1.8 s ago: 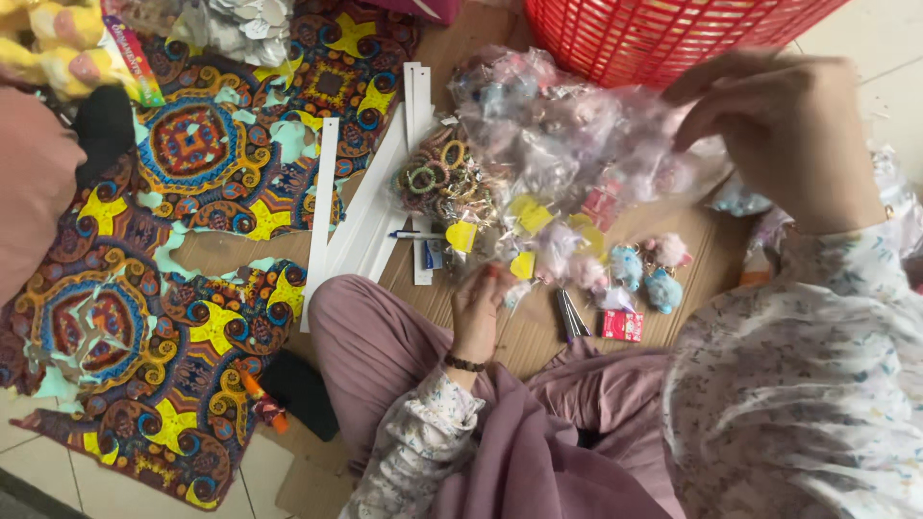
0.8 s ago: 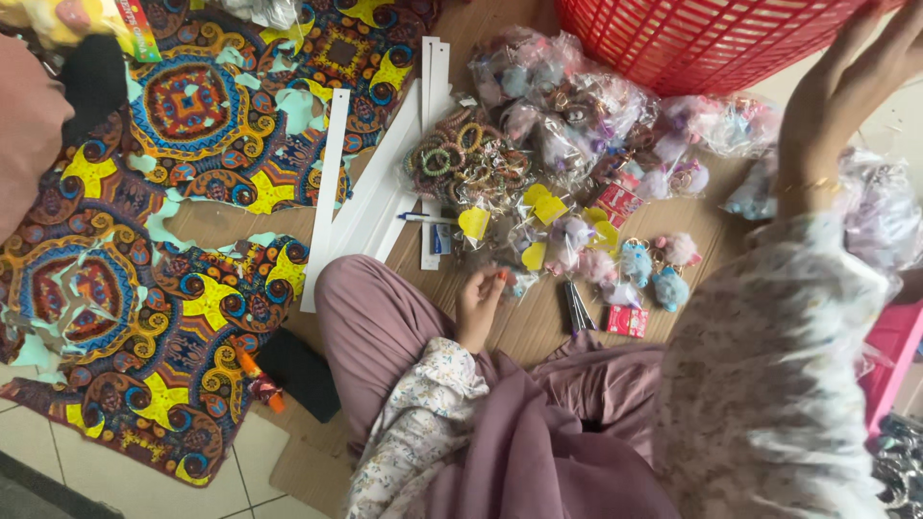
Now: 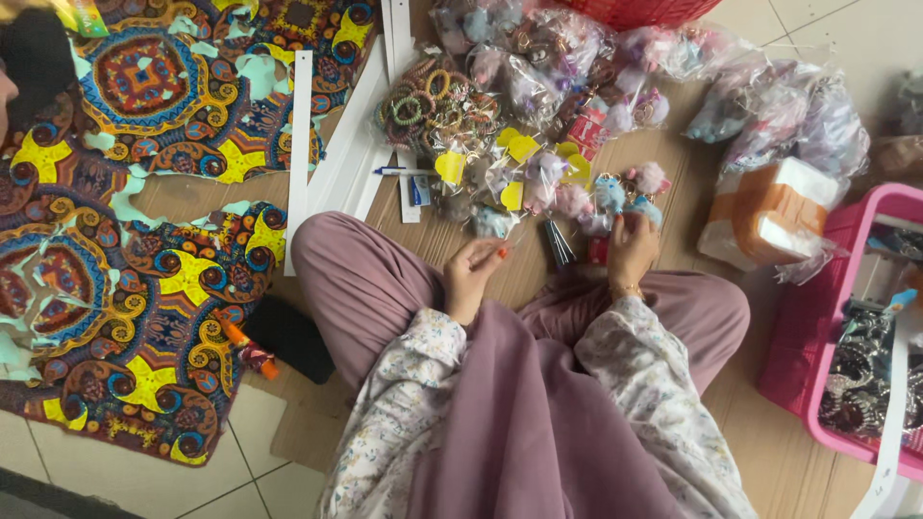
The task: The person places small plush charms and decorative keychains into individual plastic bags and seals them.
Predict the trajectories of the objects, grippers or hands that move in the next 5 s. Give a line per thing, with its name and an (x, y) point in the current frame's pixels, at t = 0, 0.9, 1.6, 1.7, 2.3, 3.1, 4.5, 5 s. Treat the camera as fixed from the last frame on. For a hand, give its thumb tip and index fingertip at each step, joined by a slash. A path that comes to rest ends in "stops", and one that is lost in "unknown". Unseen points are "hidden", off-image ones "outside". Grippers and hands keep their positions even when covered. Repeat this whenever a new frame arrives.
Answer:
blue plush keychain: (610, 195) (634, 202) (559, 229) (554, 234) (526, 261) (527, 265) (530, 276) (520, 280)
small clear plastic bag: (513, 245) (529, 236) (526, 267) (527, 268) (525, 271) (528, 275) (532, 282) (521, 275)
left hand: (507, 250)/(501, 238) (520, 250)/(517, 237) (532, 270)/(526, 249) (532, 269)/(525, 248) (534, 285)/(527, 247) (538, 284)/(534, 247) (538, 279)/(538, 236) (531, 256)/(522, 223)
right hand: (619, 214)/(627, 216) (643, 194)/(637, 195) (561, 232)/(563, 214) (545, 244)/(551, 224) (528, 264)/(533, 253) (549, 261)/(534, 223) (545, 266)/(539, 253) (545, 269)/(527, 253)

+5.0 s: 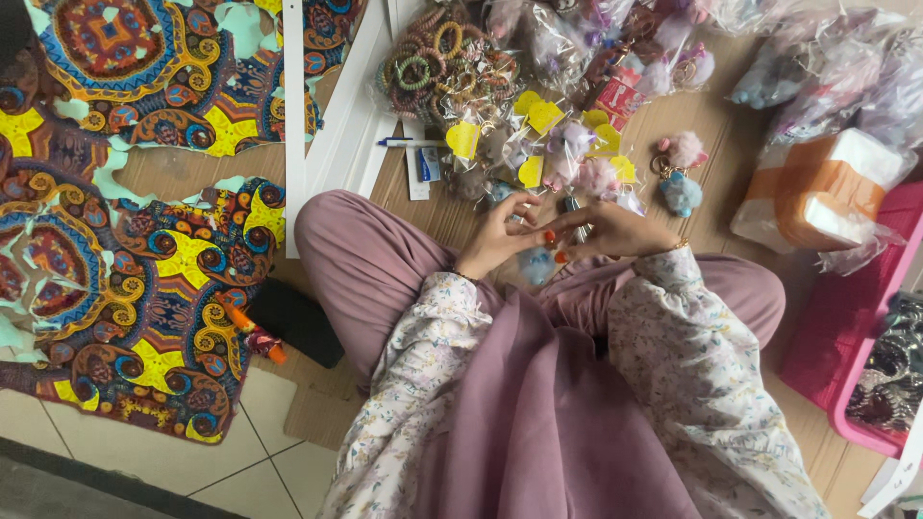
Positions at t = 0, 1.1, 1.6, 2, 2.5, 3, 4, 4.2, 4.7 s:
blue plush keychain: (537, 265) (543, 243) (548, 254) (538, 248) (566, 263) (550, 260) (538, 250) (533, 248) (526, 240)
small clear plastic bag: (537, 259) (553, 242) (557, 250) (547, 242) (567, 249) (548, 254) (539, 241) (531, 238) (525, 231)
left hand: (548, 240)/(539, 201) (555, 243)/(553, 225) (556, 244)/(554, 222) (545, 233)/(541, 209) (531, 210)/(555, 227) (519, 215)/(529, 216) (525, 216)/(528, 213) (512, 215)/(518, 209) (507, 221)/(501, 191)
right hand: (564, 253)/(544, 235) (580, 249)/(573, 225) (581, 245)/(580, 231) (603, 240)/(654, 202) (585, 230)/(581, 226) (571, 229)/(568, 222) (568, 215)/(566, 209) (566, 219)/(572, 208) (601, 234)/(653, 214)

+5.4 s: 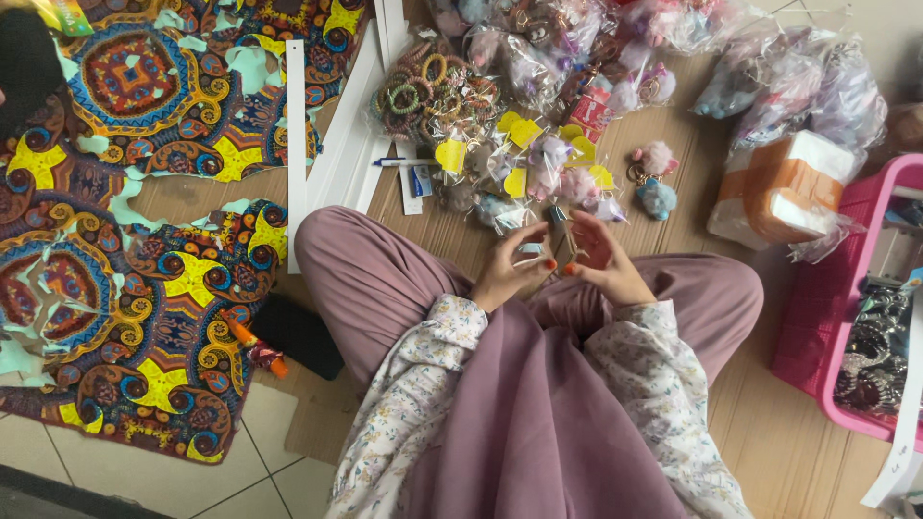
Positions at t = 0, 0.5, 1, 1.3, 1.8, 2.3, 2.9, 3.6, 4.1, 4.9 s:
yellow header card: (560, 247) (559, 249) (552, 246) (546, 249) (549, 244) (530, 245) (529, 245) (526, 241) (420, 174) (514, 232)
yellow header card: hidden hidden hidden hidden hidden hidden hidden hidden (544, 232) (536, 272)
left hand: (555, 266)/(544, 223) (561, 272)/(547, 230) (549, 250)/(545, 244) (546, 256)/(540, 258) (540, 253)/(535, 254) (517, 248)/(511, 249) (511, 243)/(513, 231) (514, 241)/(509, 231) (412, 187)/(403, 187) (509, 221)/(502, 202)
right hand: (559, 275)/(572, 212) (559, 275)/(565, 218) (552, 263)/(569, 214) (547, 261)/(551, 229) (558, 240)/(562, 214) (567, 229)/(572, 206) (533, 246)/(539, 222) (533, 244)/(538, 218) (550, 234)/(558, 216) (516, 233)/(519, 222)

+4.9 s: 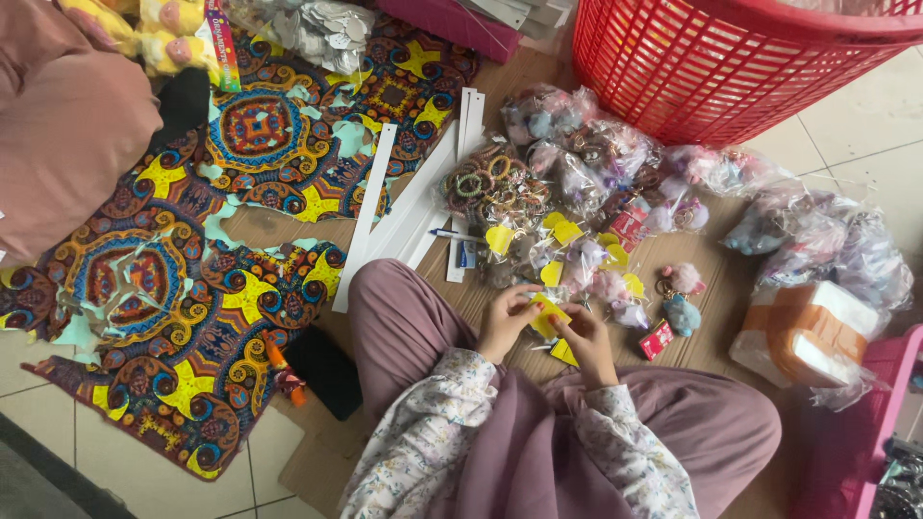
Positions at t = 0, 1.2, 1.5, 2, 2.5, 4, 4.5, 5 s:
yellow header card: (548, 316) (543, 317) (519, 292) (509, 302) (499, 310) stops
yellow header card: (565, 352) (565, 352) (565, 352) (571, 349) (566, 334) (543, 339) (537, 349) (502, 303)
yellow header card: hidden hidden hidden hidden (586, 337) (565, 314) stops
left hand: (545, 305)/(542, 287) (540, 314)/(535, 327) (513, 287)/(512, 287) (505, 291)/(504, 283) (550, 327)/(554, 315) (553, 319)/(549, 314) (537, 323)/(540, 328) (510, 304)/(503, 287)
right hand: (549, 318)/(553, 308) (553, 317)/(553, 318) (582, 320)/(594, 310) (577, 345)/(586, 332) (583, 327)/(591, 321) (547, 328)/(545, 330) (545, 341)/(550, 357) (567, 332)/(581, 317)

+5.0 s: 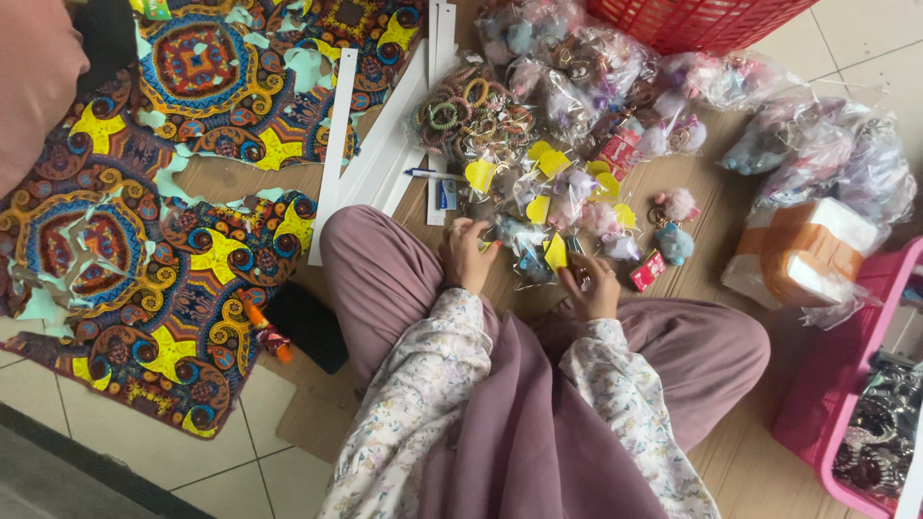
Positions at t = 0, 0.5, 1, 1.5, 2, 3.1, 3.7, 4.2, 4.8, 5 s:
yellow header card: (483, 245) (504, 255) (526, 266) (527, 238) (515, 228) (484, 247) hidden hidden hidden hidden
yellow header card: (555, 252) (555, 252) (555, 252) hidden hidden (558, 259) (540, 232) (537, 235) (513, 249) (509, 247)
left hand: (496, 245)/(487, 227) (525, 256)/(528, 239) (538, 265)/(534, 254) (529, 223)/(546, 236) (528, 247)/(515, 225) (500, 235)/(503, 223) (544, 239)/(541, 225) (538, 231)/(539, 227) (523, 258)/(511, 231) (513, 260)/(500, 233)
right hand: (557, 269)/(570, 252) (578, 261)/(579, 253) (556, 261)/(554, 253) (558, 247)/(560, 242) (543, 235)/(541, 232) (548, 269)/(554, 248) (559, 238)/(563, 229) (549, 240)/(553, 238) (540, 245)/(535, 239) (521, 246)/(525, 243)

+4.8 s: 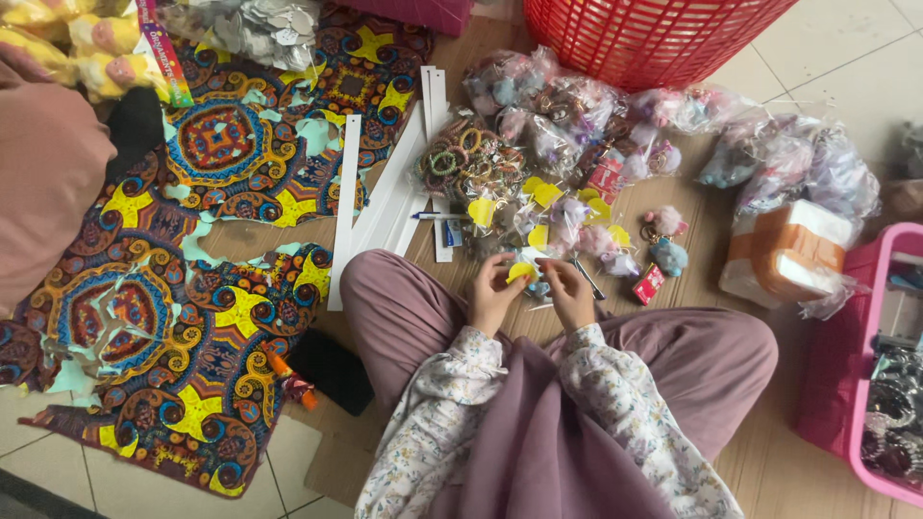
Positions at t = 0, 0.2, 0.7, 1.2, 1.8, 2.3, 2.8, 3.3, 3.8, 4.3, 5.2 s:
blue plush keychain: (538, 288) (538, 288) (538, 288) (538, 288) (538, 288) (555, 296) (551, 299) (557, 300) (558, 303) (562, 302) (556, 311)
small clear plastic bag: (538, 285) (538, 285) (538, 285) (538, 285) (559, 270) (574, 272) (564, 283) (568, 284) (565, 287) (563, 290) (559, 301)
yellow header card: (521, 271) (516, 270) (486, 276) (489, 278) (490, 280) (491, 282) (491, 282) (491, 282) (491, 282) (491, 282) (544, 285)
left hand: (531, 278)/(517, 255) (522, 280)/(507, 258) (498, 263)/(461, 239) (493, 269)/(487, 251) (526, 258)/(518, 256) (550, 264)/(545, 257) (537, 265)/(541, 257) (538, 271)/(542, 253) (549, 275)/(545, 257) (475, 234)/(458, 243) (546, 279)/(553, 265)
right hand: (545, 264)/(540, 260) (527, 268)/(530, 265) (594, 267)/(611, 254) (732, 252)/(742, 254) (640, 260)/(654, 253) (564, 276)/(562, 258) (570, 275)/(566, 273) (580, 277)/(577, 265) (572, 280)/(575, 266) (576, 281)/(579, 271) (566, 287)/(567, 279)

